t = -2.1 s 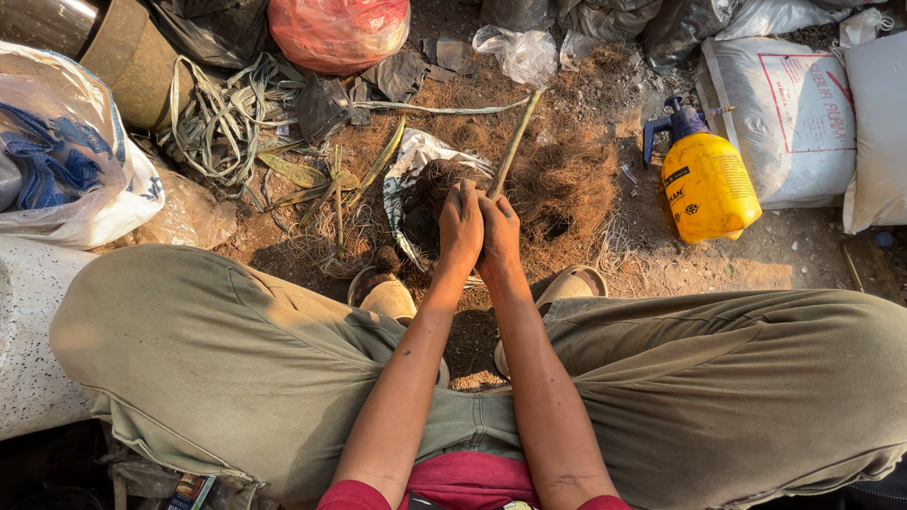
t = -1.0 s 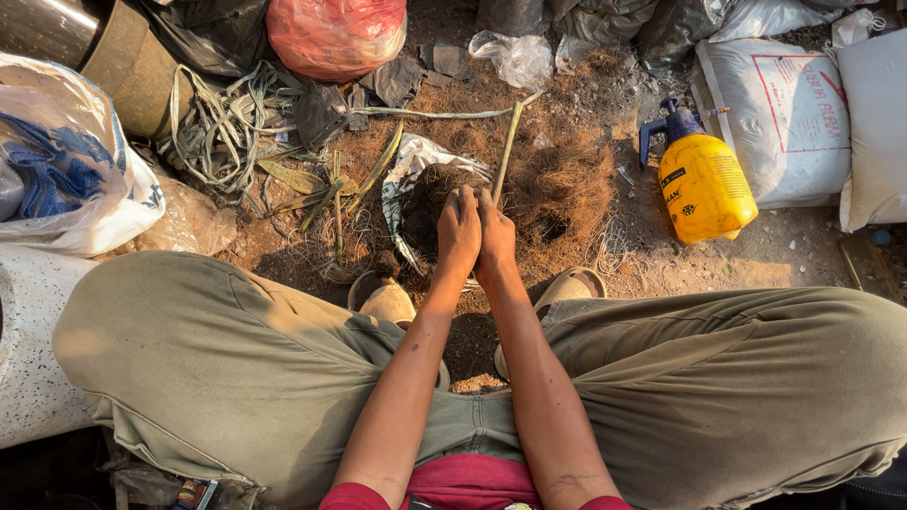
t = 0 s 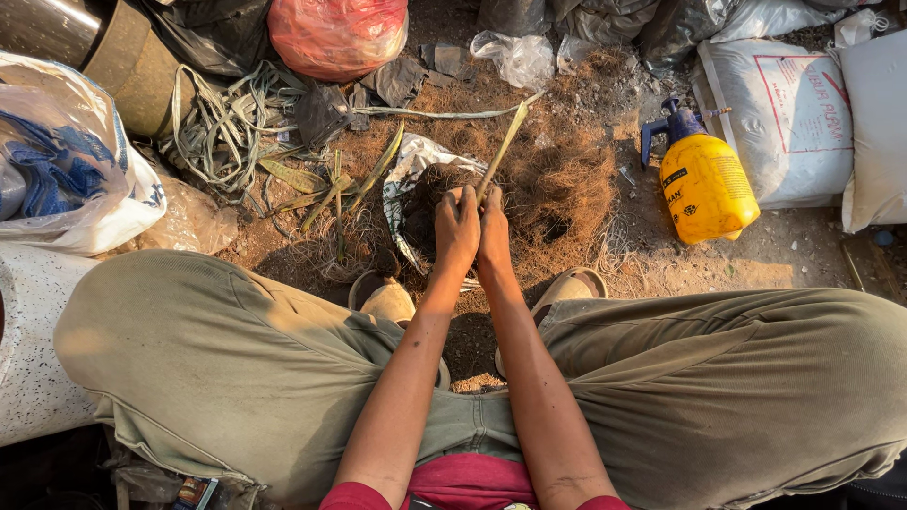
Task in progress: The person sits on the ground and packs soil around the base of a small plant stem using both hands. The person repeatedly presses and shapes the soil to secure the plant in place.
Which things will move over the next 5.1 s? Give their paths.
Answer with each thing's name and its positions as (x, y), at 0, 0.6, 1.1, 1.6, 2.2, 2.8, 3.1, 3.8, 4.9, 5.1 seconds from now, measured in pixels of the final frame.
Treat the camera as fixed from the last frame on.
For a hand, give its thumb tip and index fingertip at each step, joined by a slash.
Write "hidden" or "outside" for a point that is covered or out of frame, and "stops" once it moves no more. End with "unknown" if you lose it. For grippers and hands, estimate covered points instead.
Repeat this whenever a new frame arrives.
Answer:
green plant stem with soil ball: (496, 162) (462, 171) (456, 170) (431, 162) (464, 160) (474, 170) (473, 170) (472, 162) (464, 151) (464, 149)
left hand: (468, 187)/(472, 194) (469, 198)/(459, 224) (470, 204)/(455, 213) (448, 194)/(437, 195) (463, 197)/(450, 190) (468, 203)/(455, 183) (467, 206)/(454, 186) (468, 197)/(451, 178) (460, 184)/(451, 175) (460, 186)/(451, 176)
right hand: (497, 191)/(470, 197) (496, 211)/(506, 199) (478, 215)/(506, 203) (471, 206)/(488, 192) (470, 214)/(484, 197) (520, 196)/(522, 188) (536, 194)/(543, 182) (532, 188)/(538, 180) (485, 197)/(488, 192) (482, 198)/(478, 197)

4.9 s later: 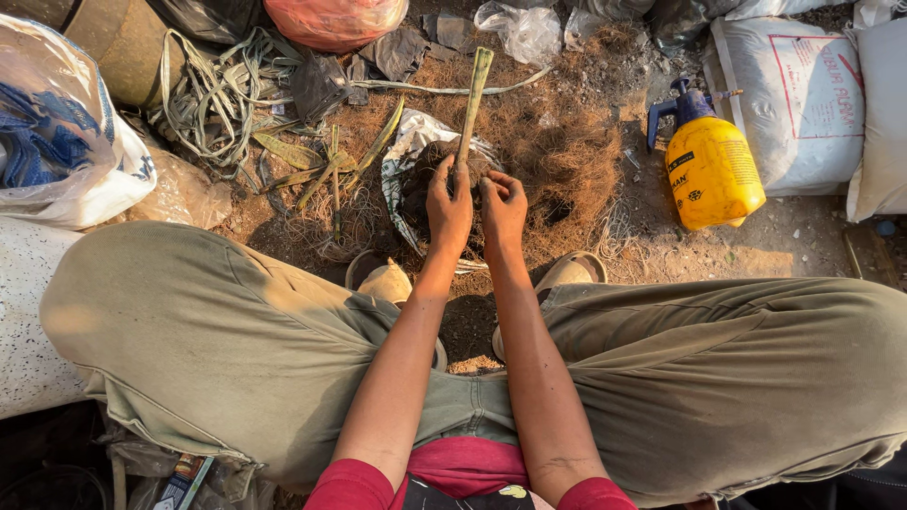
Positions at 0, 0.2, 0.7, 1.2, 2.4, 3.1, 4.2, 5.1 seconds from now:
green plant stem with soil ball: (466, 130) (466, 129) (465, 129) (458, 127) (497, 128) (517, 140) (522, 156) (521, 147)
left hand: (461, 166)/(452, 156) (461, 167)/(452, 157) (459, 166)/(451, 158) (448, 165)/(444, 159) (468, 171)/(471, 166) (472, 175)/(469, 167) (460, 169)/(461, 166) (456, 168)/(461, 164)
right hand: (487, 179)/(490, 174) (484, 181)/(479, 179) (484, 179)/(485, 172) (527, 183)/(529, 175) (499, 181)/(477, 184) (496, 169)/(486, 164) (494, 177)/(480, 187) (503, 177)/(485, 180)

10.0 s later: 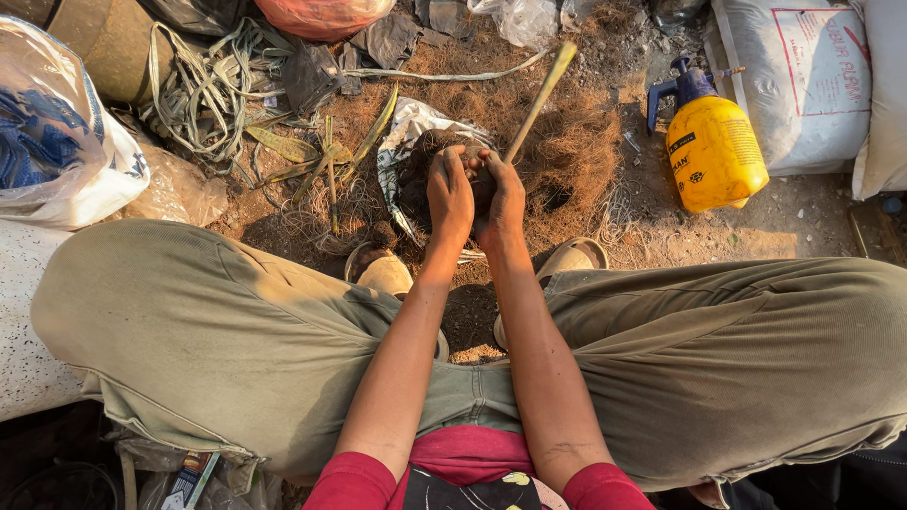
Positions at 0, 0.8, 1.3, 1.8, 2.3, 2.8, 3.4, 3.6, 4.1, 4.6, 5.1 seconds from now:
green plant stem with soil ball: (526, 125) (525, 131) (518, 128) (534, 139) (526, 142) (514, 134) (433, 114) (427, 120) (455, 110) (519, 130) (502, 124)
left hand: (450, 151)/(467, 152) (452, 152)/(469, 152) (450, 150)/(464, 148) (453, 149)/(469, 151) (450, 150)/(466, 152) (450, 152)/(466, 152) (461, 150)/(462, 153) (461, 148)/(458, 168) (462, 141)/(471, 168) (429, 142)/(461, 150) (448, 149)/(472, 155)
right hand: (494, 159)/(485, 158) (496, 161)/(488, 160) (500, 152)/(490, 176) (505, 152)/(493, 163) (495, 153)/(482, 156) (494, 153)/(483, 171) (508, 148)/(460, 157) (529, 150)/(486, 151) (500, 150)/(468, 154) (490, 154)/(488, 164) (486, 156)/(473, 160)

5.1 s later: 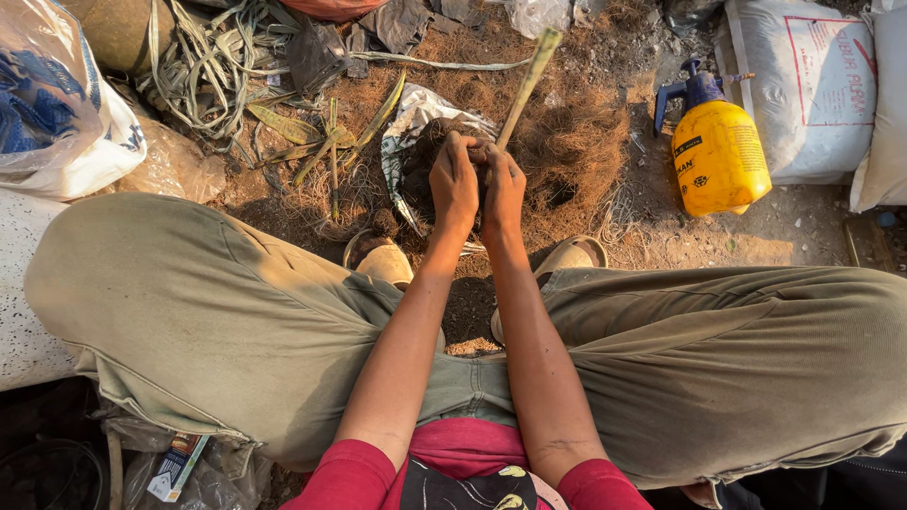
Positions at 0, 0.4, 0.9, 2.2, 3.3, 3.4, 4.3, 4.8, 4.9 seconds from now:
green plant stem with soil ball: (513, 116) (522, 121) (520, 116) (515, 111) (523, 114) (519, 116) (510, 121) (500, 107) (490, 102)
right hand: (495, 148)/(481, 151) (487, 152)/(486, 152) (489, 150)/(488, 152) (503, 145)/(487, 153) (502, 148)/(490, 168) (497, 152)/(482, 158) (494, 151)/(482, 167) (502, 143)/(468, 148) (501, 143)/(468, 146)

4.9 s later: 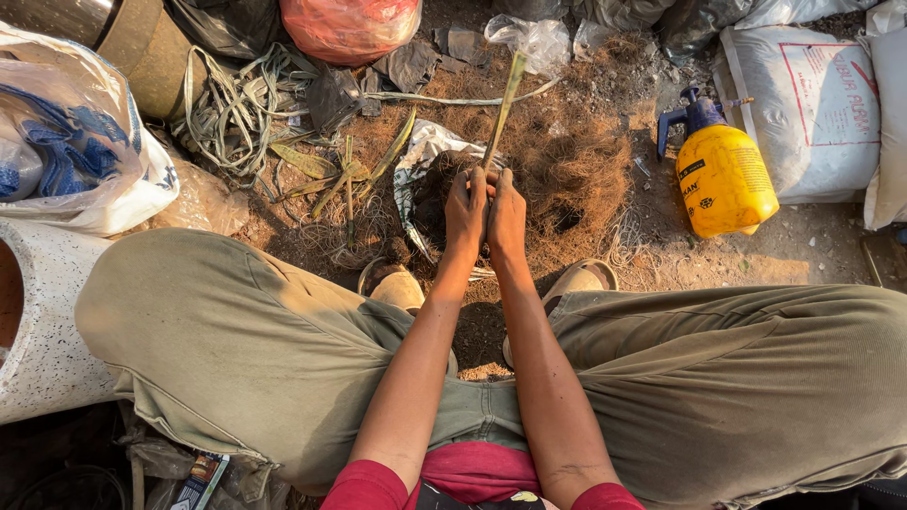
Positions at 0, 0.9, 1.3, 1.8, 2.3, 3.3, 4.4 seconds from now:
green plant stem with soil ball: (496, 135) (489, 149) (446, 143) (443, 143) (443, 151) (397, 189) (398, 188)
left hand: (478, 169)/(483, 179) (489, 187)/(479, 209) (464, 172)/(468, 194) (461, 170)/(467, 187) (460, 179)/(458, 193) (436, 213)/(422, 218) (437, 198)/(421, 205)
right hand: (507, 173)/(476, 175) (486, 201)/(495, 195) (479, 213)/(509, 199) (480, 221)/(512, 207) (478, 210)/(489, 196) (485, 203)/(497, 193) (494, 194)/(502, 196)

